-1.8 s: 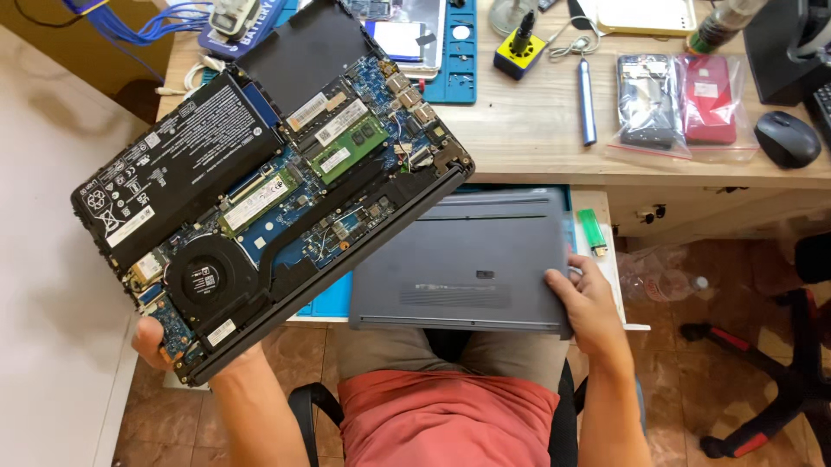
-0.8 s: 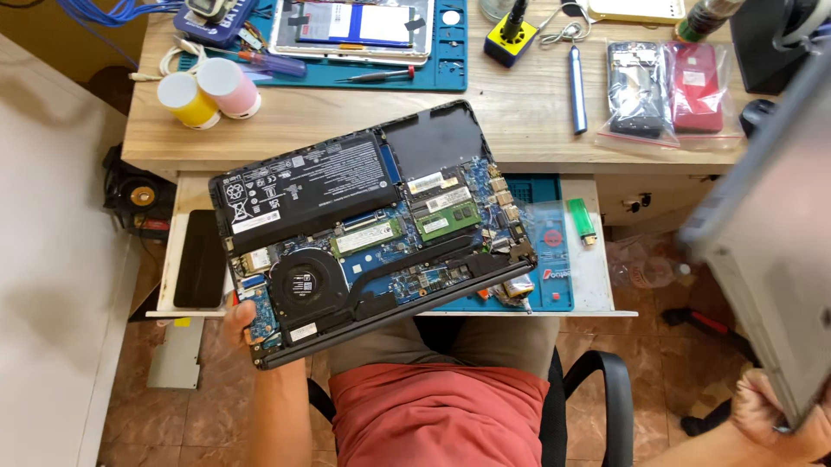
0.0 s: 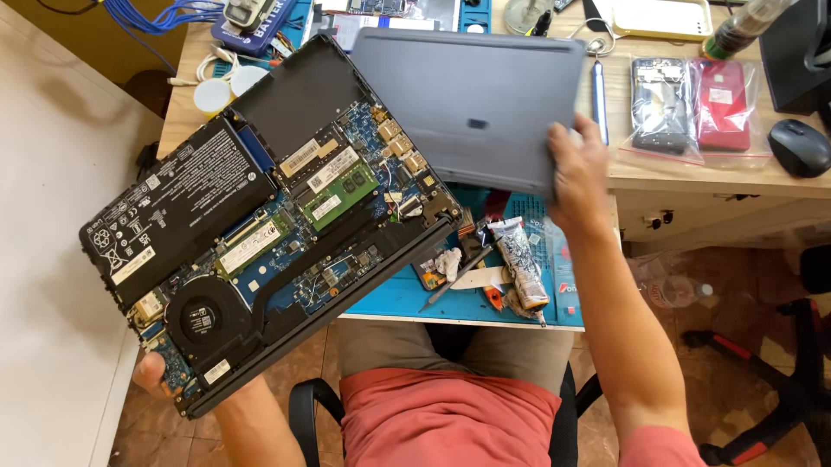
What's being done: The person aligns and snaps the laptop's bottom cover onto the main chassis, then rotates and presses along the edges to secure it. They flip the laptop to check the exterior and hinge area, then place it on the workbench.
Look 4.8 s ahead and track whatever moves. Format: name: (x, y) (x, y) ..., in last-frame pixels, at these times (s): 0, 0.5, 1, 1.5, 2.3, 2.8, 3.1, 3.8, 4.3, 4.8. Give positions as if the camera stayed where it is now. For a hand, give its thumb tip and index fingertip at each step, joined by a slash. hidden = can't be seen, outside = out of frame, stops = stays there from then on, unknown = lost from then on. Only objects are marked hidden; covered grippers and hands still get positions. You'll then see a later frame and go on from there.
HP laptop: (270, 227) (264, 209) (227, 207) (171, 220) (187, 231) (193, 229) (171, 227) (201, 221) (242, 209) (231, 215)
gray laptop bottom cover: (467, 114) (444, 108) (440, 117) stops
patterned glue tube: (519, 263) (519, 263) (527, 254) (362, 284) hidden hidden hidden hidden hidden hidden
slim gray metal tool: (454, 279) (454, 279) (454, 279) (445, 287) (433, 297) (450, 276) (337, 291) hidden hidden hidden
flat white strip: (480, 278) (480, 278) (480, 278) (480, 278) (480, 278) (480, 278) (480, 278) (480, 278) (465, 284) (457, 288)
left hand: (152, 357)/(159, 280) (148, 356)/(175, 283) (100, 370)/(132, 300) (48, 404)/(71, 310) (80, 397)/(103, 309) (58, 408)/(80, 301) (43, 411)/(90, 322) (88, 381)/(113, 312) (124, 351)/(131, 255) (118, 359)/(141, 293)
right hand: (556, 135)/(560, 121) (515, 136)/(554, 99) (528, 291)/(541, 231) (380, 317)/(372, 275) (469, 285)/(442, 282) (479, 275)/(460, 274) (352, 264)/(338, 264) (422, 249)/(411, 250) (481, 295)/(476, 271) (460, 260)/(458, 244)

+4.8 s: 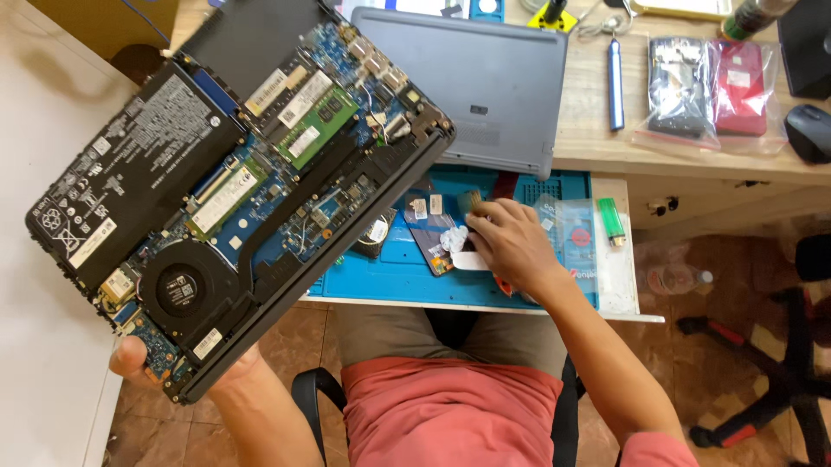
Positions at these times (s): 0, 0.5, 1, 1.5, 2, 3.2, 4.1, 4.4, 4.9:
HP laptop: (243, 191) (239, 193) (243, 193) (254, 193) (268, 193) (489, 262) (467, 245) stops
wooden paintbrush with orange tip: (476, 215) (477, 219) (476, 220) (635, 149) (582, 96) stops
left hand: (131, 339)/(152, 271) (128, 341)/(145, 266) (129, 343)/(143, 267) (149, 337)/(149, 250) (186, 346)/(210, 284) (403, 267)/(378, 244) (405, 259)/(366, 234) (372, 181)/(331, 151) (376, 92)/(338, 76)
right hand: (472, 241)/(471, 225) (477, 226)/(489, 224) (466, 227)/(475, 227) (638, 136)/(642, 129) (594, 81)/(602, 71) (593, 242)/(591, 233) (545, 240)/(574, 218) (554, 161)/(577, 129) (525, 126)/(569, 78)

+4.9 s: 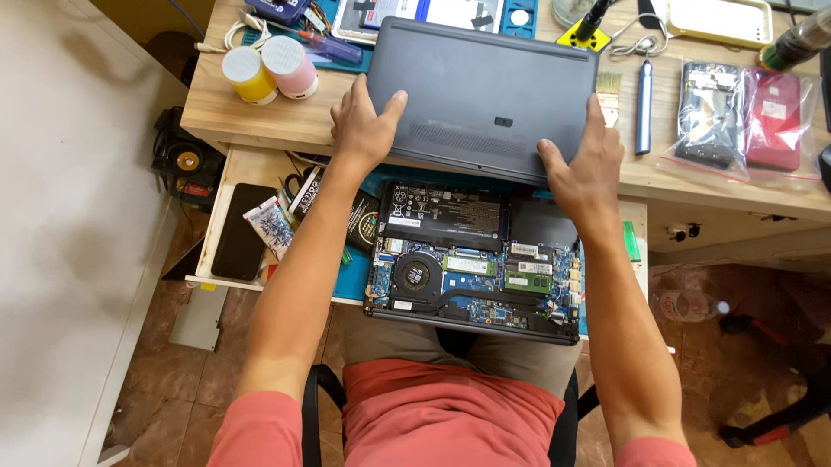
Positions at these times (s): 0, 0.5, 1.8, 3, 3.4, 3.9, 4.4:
gray laptop bottom cover: (480, 104) (513, 229) (475, 264) (478, 274) stops
left hand: (401, 103)/(365, 83) (370, 254)/(353, 205) (380, 272)/(369, 245) (364, 257)/(370, 268) (360, 251)/(371, 260) stops
right hand: (549, 148)/(598, 103) (630, 281)/(661, 251) (566, 292)/(584, 271) (595, 293)/(587, 293) (600, 280)/(591, 264) (600, 279)/(599, 257) (599, 280)/(598, 260)

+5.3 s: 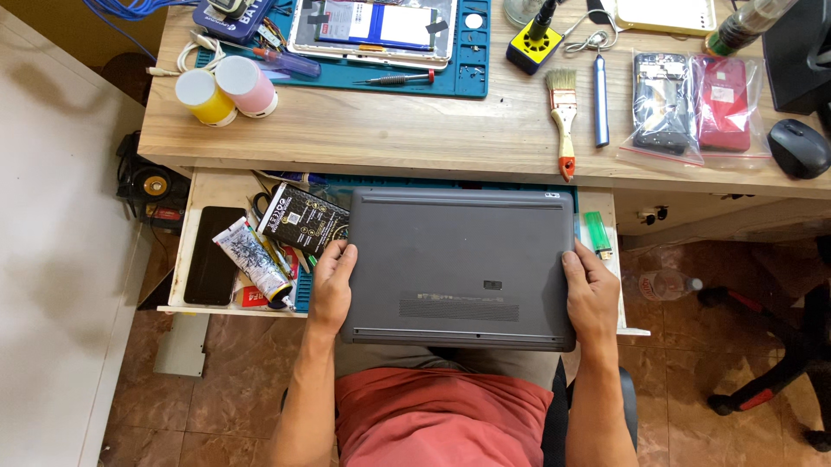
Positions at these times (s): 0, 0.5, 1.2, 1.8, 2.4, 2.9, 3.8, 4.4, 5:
HP laptop: (461, 269) (471, 257) (495, 256) (495, 245) (514, 254) (500, 261) (463, 284) (445, 266) (458, 277)
gray laptop bottom cover: (461, 269) (471, 257) (495, 256) (495, 245) (514, 254) (500, 261) (463, 284) (445, 266) (458, 277)
left hand: (349, 254)/(359, 258) (358, 241)/(364, 224) (403, 248)/(399, 222) (401, 251)/(399, 215) (411, 256)/(411, 221) (397, 272)/(396, 236) (367, 275)/(368, 247) (354, 243)/(337, 213) (346, 243)/(353, 252)
right hand: (572, 258)/(572, 240) (584, 246)/(587, 230) (603, 246)/(609, 229) (636, 230)/(616, 218) (617, 215)/(612, 217) (597, 216)/(598, 228) (562, 280)/(573, 255) (553, 261)/(558, 239) (576, 249)/(565, 257)

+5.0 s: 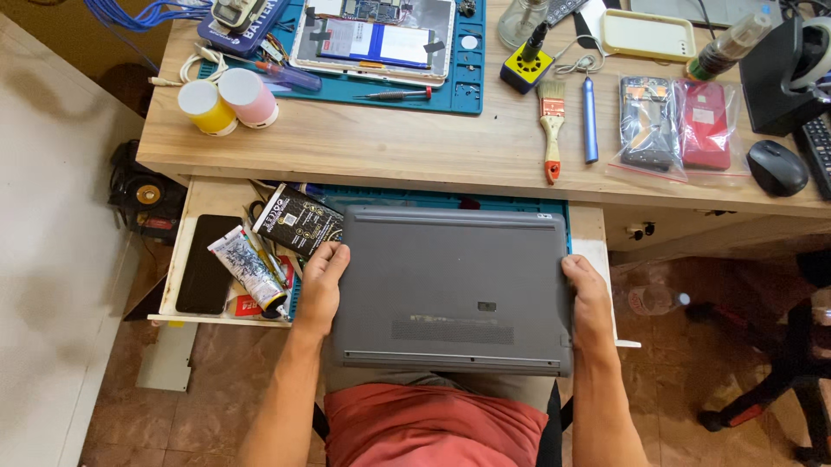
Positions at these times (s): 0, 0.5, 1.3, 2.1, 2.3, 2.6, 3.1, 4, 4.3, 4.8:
HP laptop: (453, 289) (462, 293) (469, 233) (471, 257) (472, 257) (466, 264) (470, 267) (477, 320) stops
gray laptop bottom cover: (453, 289) (462, 293) (469, 235) (471, 263) (472, 263) (466, 270) (470, 275) hidden hidden hidden
left hand: (343, 254)/(350, 263) (349, 235)/(354, 252) (320, 201)/(342, 192) (406, 239)/(404, 225) (439, 250)/(404, 251) (452, 254)/(428, 254) (485, 249)/(451, 259) (435, 337)/(438, 347) (438, 340)/(441, 345) (434, 348)/(440, 353)
right hand: (568, 263)/(557, 272) (574, 252)/(569, 272) (613, 226)/(594, 216) (608, 229)/(598, 224) (609, 237)/(600, 237) (531, 260)/(524, 232) (513, 255)/(505, 250) (627, 253)/(639, 215) (599, 273)/(582, 220) (571, 262)/(566, 233)

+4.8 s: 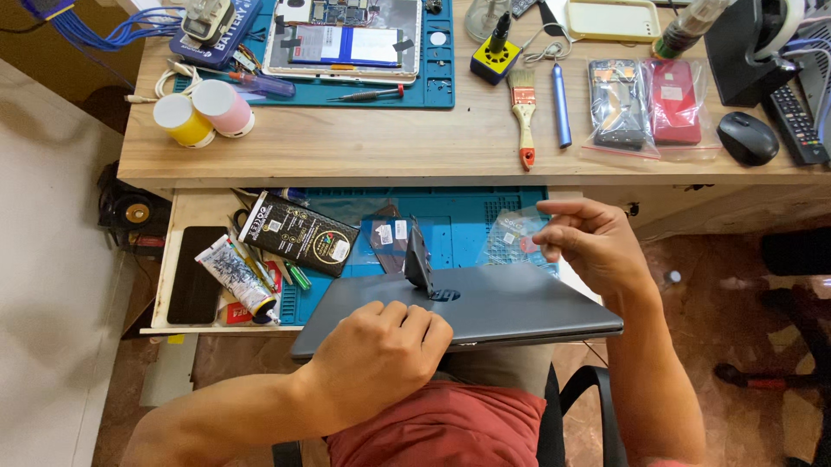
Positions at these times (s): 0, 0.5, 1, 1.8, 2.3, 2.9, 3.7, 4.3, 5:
HP laptop: (454, 309) (457, 315) (456, 312) (456, 302) (462, 272) (454, 265) (448, 251) stops
gray laptop bottom cover: hidden hidden hidden hidden (462, 279) (454, 272) (448, 261) stops
black phone part: (418, 258) (420, 261) (457, 220) stops
left hand: (416, 334)/(422, 338) (420, 341)/(426, 344) (419, 335)/(424, 343) (413, 319)/(418, 326) (426, 297)/(399, 277) (431, 292)/(405, 266) (432, 272)/(410, 245) (433, 268)/(421, 245) (430, 269)/(418, 246)
right hand: (546, 241)/(541, 214) (444, 270)/(413, 260) (492, 199)/(467, 166) (593, 230)/(589, 212) (598, 297)/(563, 248) (561, 266)/(544, 248) (519, 261)/(555, 241) (515, 261)/(542, 240) (521, 255)/(538, 237)

